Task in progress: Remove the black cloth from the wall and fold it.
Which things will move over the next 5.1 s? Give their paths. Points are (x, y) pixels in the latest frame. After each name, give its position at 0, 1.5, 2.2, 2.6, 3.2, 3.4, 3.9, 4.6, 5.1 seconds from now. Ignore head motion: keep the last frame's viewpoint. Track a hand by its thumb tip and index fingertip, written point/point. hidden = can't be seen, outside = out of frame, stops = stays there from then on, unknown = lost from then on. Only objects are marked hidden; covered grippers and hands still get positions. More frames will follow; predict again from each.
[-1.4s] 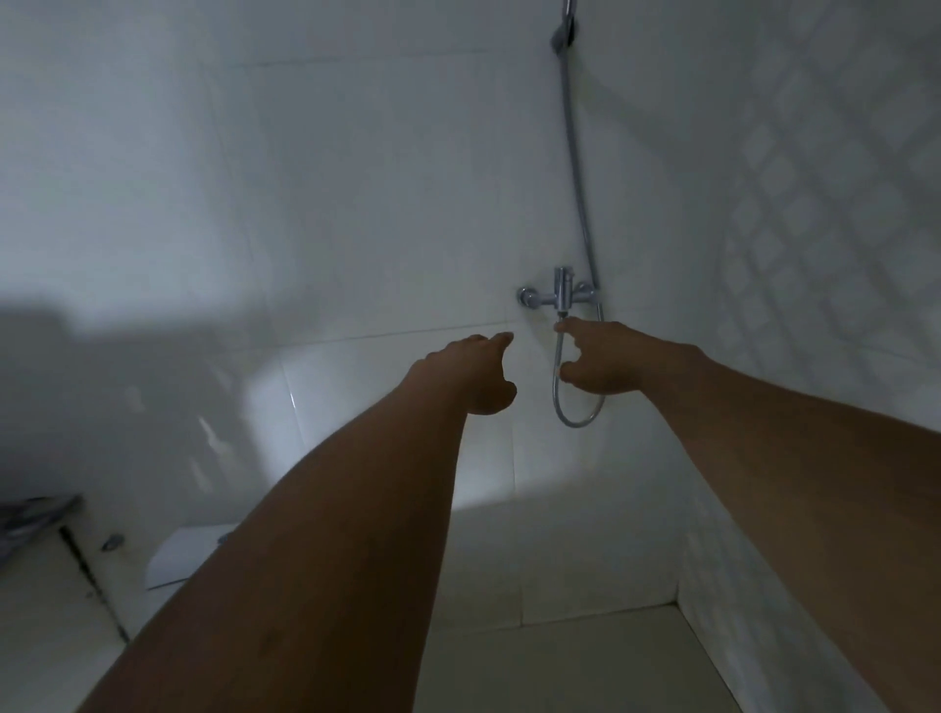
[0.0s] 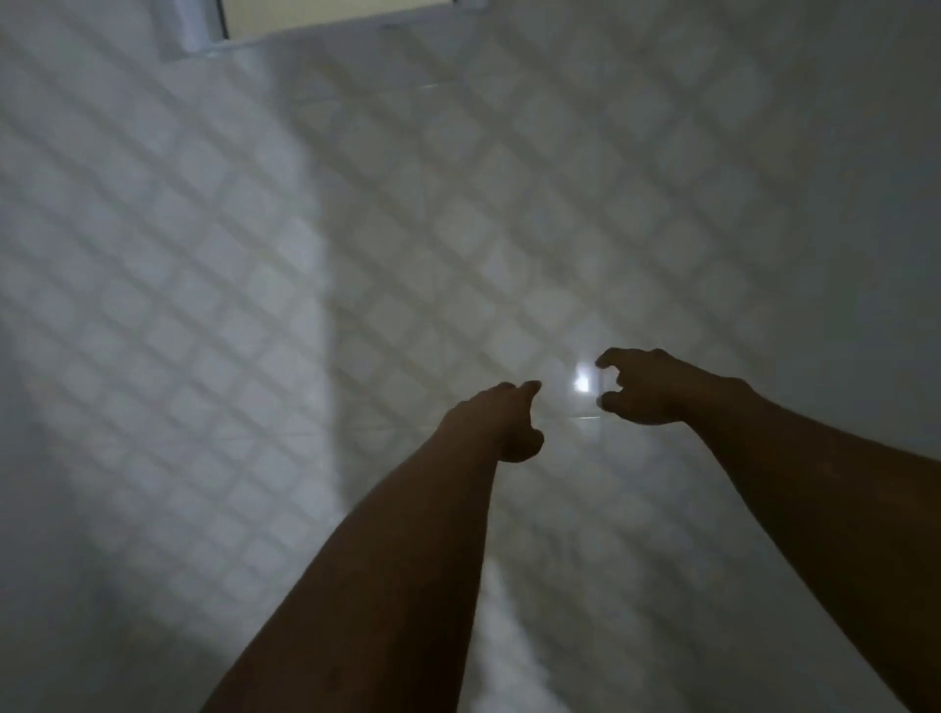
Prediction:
black cloth with red backing: hidden hidden hidden hidden (809, 483) (603, 484) (161, 558) outside outside

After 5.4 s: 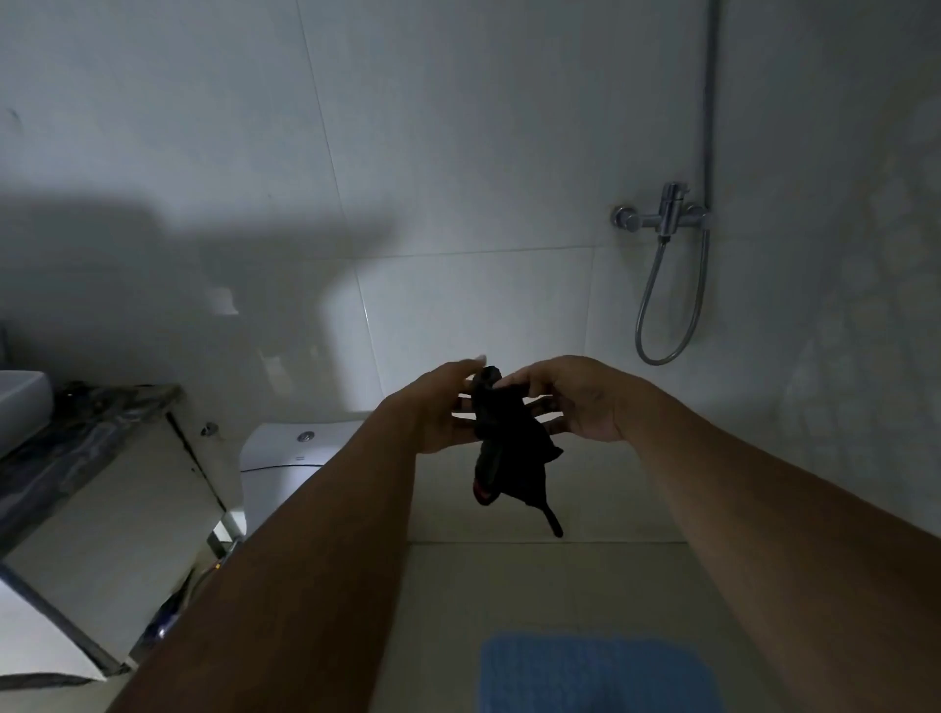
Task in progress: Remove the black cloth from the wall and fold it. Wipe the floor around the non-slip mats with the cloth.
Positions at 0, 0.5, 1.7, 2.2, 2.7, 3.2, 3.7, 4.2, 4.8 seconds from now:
black cloth with red backing: (512, 441) (475, 444) outside outside outside outside outside outside outside
left hand: (489, 369)/(497, 395) (464, 417)/(477, 411) outside outside outside outside outside outside outside
right hand: (515, 400)/(498, 401) (504, 436)/(493, 416) outside outside outside outside outside outside (499, 712)/(505, 686)

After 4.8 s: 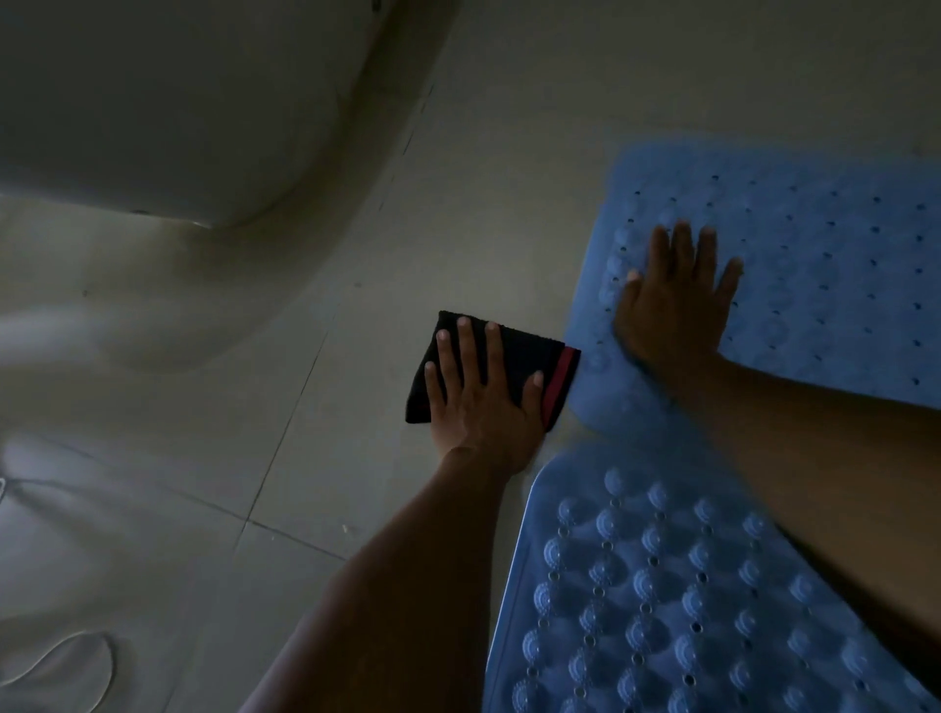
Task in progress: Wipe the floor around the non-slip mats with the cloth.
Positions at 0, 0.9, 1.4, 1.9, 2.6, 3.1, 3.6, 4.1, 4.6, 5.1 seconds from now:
black cloth with red backing: (493, 372) (529, 245) (550, 194) (565, 157) (720, 109) (770, 115) (795, 73) (825, 113) (929, 129) outside
left hand: (532, 370)/(483, 321) (573, 237)/(520, 200) (589, 186)/(538, 153) (604, 151)/(553, 126) (768, 106)/(719, 71) (818, 115)/(773, 76) (743, 177)/(704, 138) (744, 182)/(709, 137) (894, 234)/(860, 175) outside
right hand: (639, 279)/(669, 233) (677, 221)/(706, 185) (673, 226)/(699, 181) (674, 226)/(699, 185) (848, 225)/(882, 185) (846, 237)/(875, 197) (831, 57)/(835, 27) (811, 116)/(795, 86) (910, 131)/(896, 97) outside

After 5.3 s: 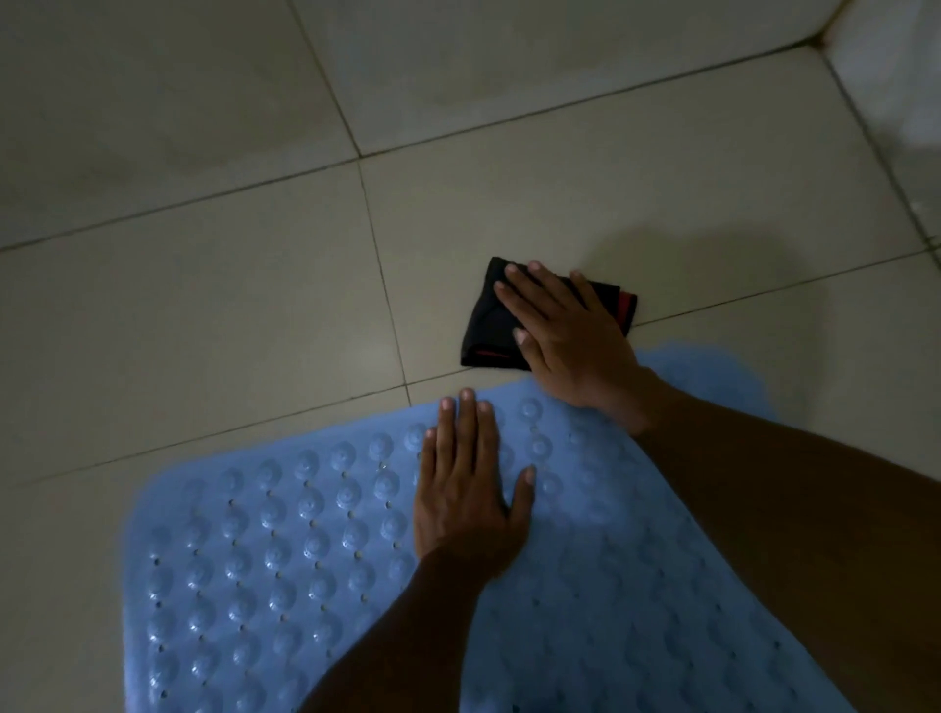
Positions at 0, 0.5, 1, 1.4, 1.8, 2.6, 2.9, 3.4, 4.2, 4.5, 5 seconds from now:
black cloth with red backing: (538, 316) (541, 318) (635, 301) (695, 311) (738, 318) (903, 559) outside outside outside outside outside
left hand: (525, 464)/(477, 401) (525, 469)/(486, 410) (540, 485)/(518, 413) (556, 486)/(526, 408) (685, 501)/(683, 424) outside/(774, 648) outside/(771, 668) outside/(778, 671) outside outside outside
right hand: (523, 328)/(507, 282) (524, 328)/(508, 281) (618, 309)/(611, 262) (671, 315)/(678, 267) (719, 313)/(731, 268) (866, 551)/(895, 501) (901, 627)/(931, 574) outside outside outside outside

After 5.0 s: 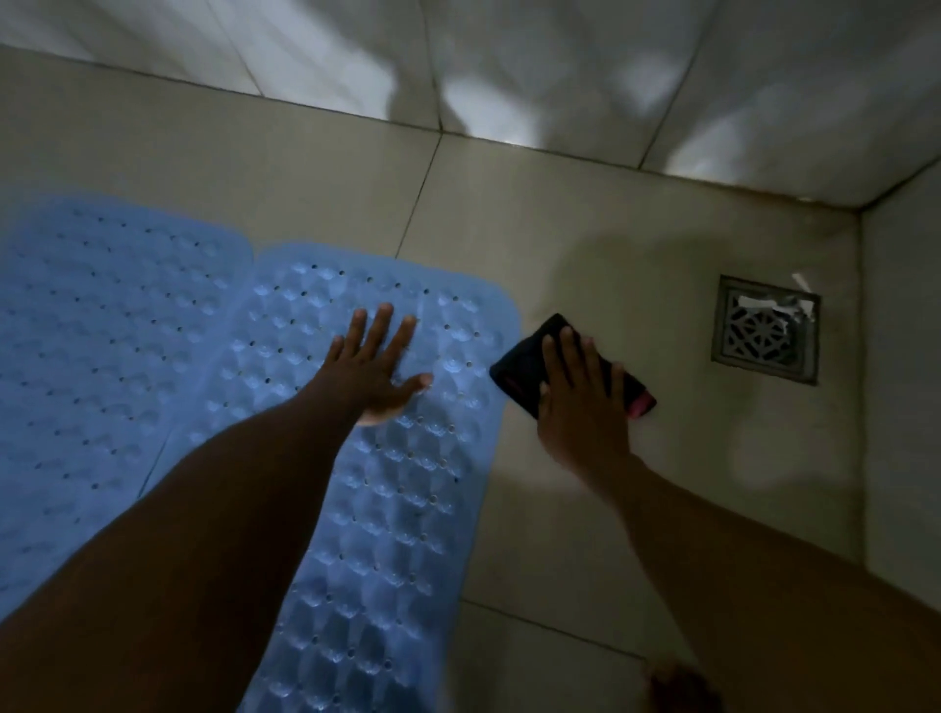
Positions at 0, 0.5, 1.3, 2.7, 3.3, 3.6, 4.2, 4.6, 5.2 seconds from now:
black cloth with red backing: (566, 375) (537, 471) (515, 554) outside outside outside outside outside outside
left hand: (430, 376)/(408, 314) (427, 408)/(407, 354) (349, 652)/(328, 578) outside outside outside outside outside outside
right hand: (548, 385)/(555, 340) (519, 482)/(528, 430) (493, 569)/(495, 509) outside outside/(373, 680) (299, 674)/(285, 602) (301, 673)/(292, 606) outside/(234, 667) outside/(175, 706)

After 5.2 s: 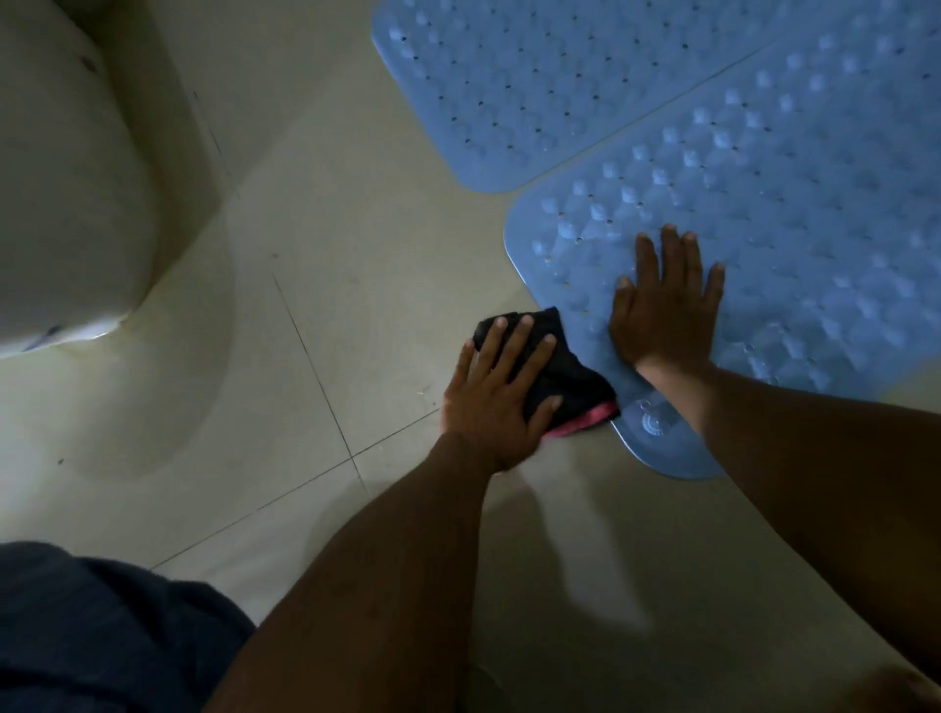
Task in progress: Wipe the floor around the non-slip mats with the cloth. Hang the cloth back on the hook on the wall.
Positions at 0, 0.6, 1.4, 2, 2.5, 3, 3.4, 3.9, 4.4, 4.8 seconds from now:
black cloth with red backing: (544, 375) (527, 264) outside hidden hidden hidden hidden hidden hidden hidden
left hand: (550, 400)/(541, 340) (506, 255)/(492, 260) outside unknown
right hand: (630, 283)/(651, 239) (609, 281)/(603, 265) outside unknown

